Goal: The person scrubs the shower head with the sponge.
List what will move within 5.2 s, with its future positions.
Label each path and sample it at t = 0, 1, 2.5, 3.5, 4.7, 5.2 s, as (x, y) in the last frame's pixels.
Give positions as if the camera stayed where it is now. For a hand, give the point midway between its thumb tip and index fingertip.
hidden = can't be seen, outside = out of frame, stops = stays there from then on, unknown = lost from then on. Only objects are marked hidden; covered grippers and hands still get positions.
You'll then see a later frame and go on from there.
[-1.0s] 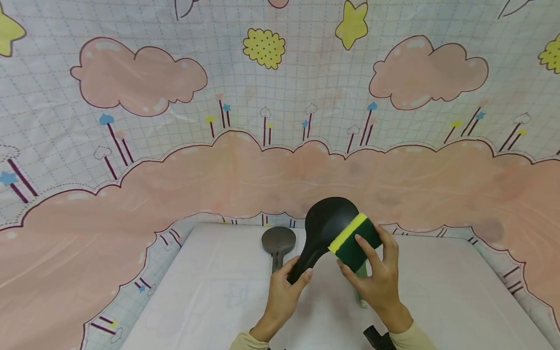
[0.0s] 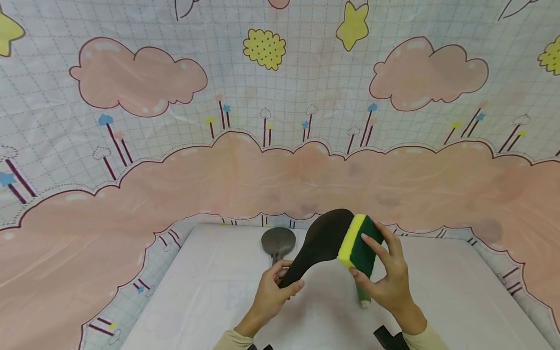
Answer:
black shower head: (318, 245) (317, 249) (312, 269) (307, 261) (316, 251) (315, 246)
yellow and green sponge: (361, 245) (363, 249) (368, 256) (360, 248) (362, 231) (350, 243)
left hand: (296, 274) (292, 270) (279, 277) (282, 278) (299, 277) (301, 273)
right hand: (352, 253) (353, 257) (362, 262) (358, 251) (353, 241) (340, 252)

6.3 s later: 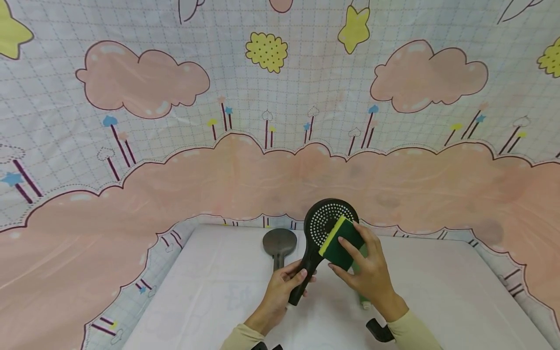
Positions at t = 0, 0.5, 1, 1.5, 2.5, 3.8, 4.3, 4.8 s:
black shower head: (318, 246) (318, 250) (319, 253) (319, 257) (320, 260) (318, 246) stops
yellow and green sponge: (342, 243) (343, 239) (339, 236) (336, 241) (337, 243) (337, 249) (337, 247) (330, 258)
right hand: (329, 252) (331, 249) (327, 246) (323, 250) (323, 253) (324, 258) (323, 257) (316, 267)

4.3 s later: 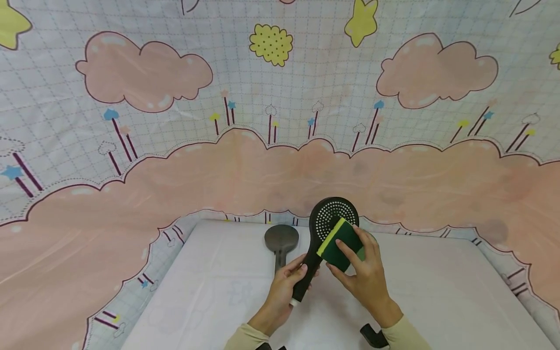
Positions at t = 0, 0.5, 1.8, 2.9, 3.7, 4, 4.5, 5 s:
yellow and green sponge: (340, 244) (333, 255) (326, 272) (345, 258) (327, 280) (328, 283) (340, 267) (334, 275)
left hand: (302, 258) (303, 255) (306, 257) (311, 262) (307, 258) (311, 262) (315, 266) (313, 261)
right hand: (326, 255) (319, 264) (314, 284) (332, 268) (315, 292) (317, 294) (328, 279) (323, 286)

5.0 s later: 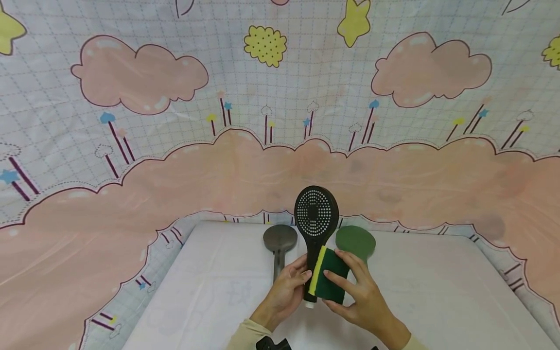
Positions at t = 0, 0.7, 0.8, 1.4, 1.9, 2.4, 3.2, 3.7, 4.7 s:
yellow and green sponge: (330, 274) (326, 277) (328, 272) (338, 264) (333, 271) (338, 258) (338, 248) (328, 265) (329, 268)
right hand: (318, 286) (315, 289) (317, 285) (326, 278) (322, 284) (328, 271) (328, 261) (318, 278) (318, 281)

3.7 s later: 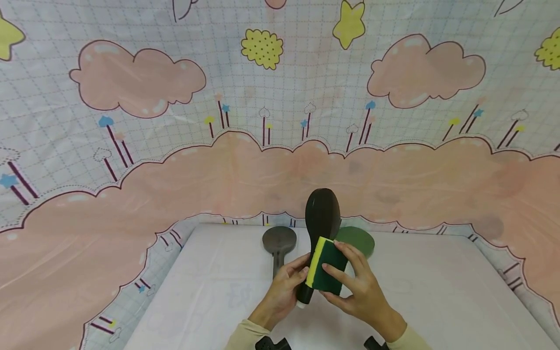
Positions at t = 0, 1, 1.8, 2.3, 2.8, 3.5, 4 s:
yellow and green sponge: (327, 265) (328, 269) (319, 282) (319, 281) (328, 269) (345, 251) (333, 273)
left hand: (308, 261) (306, 260) (301, 248) (306, 252) (310, 260) (311, 269) (307, 261)
right hand: (317, 278) (317, 281) (308, 295) (309, 296) (318, 282) (333, 263) (321, 285)

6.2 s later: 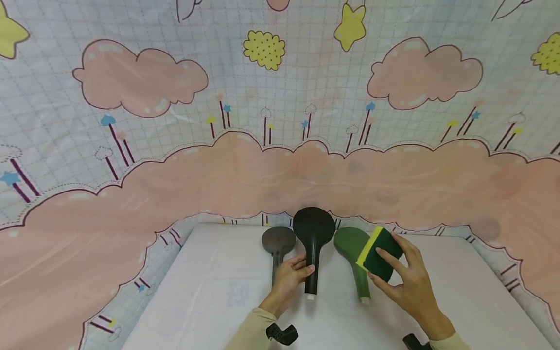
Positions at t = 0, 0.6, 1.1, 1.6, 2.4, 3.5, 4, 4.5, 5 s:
yellow and green sponge: (380, 254) (390, 257) (395, 262) (392, 265) (389, 268) (359, 269) (345, 273) stops
left hand: (307, 260) (309, 260) (309, 260) (310, 265) (308, 267) (272, 265) (271, 266) (271, 270) (274, 278)
right hand: (368, 263) (378, 267) (383, 270) (379, 274) (374, 275) (346, 277) (333, 282) stops

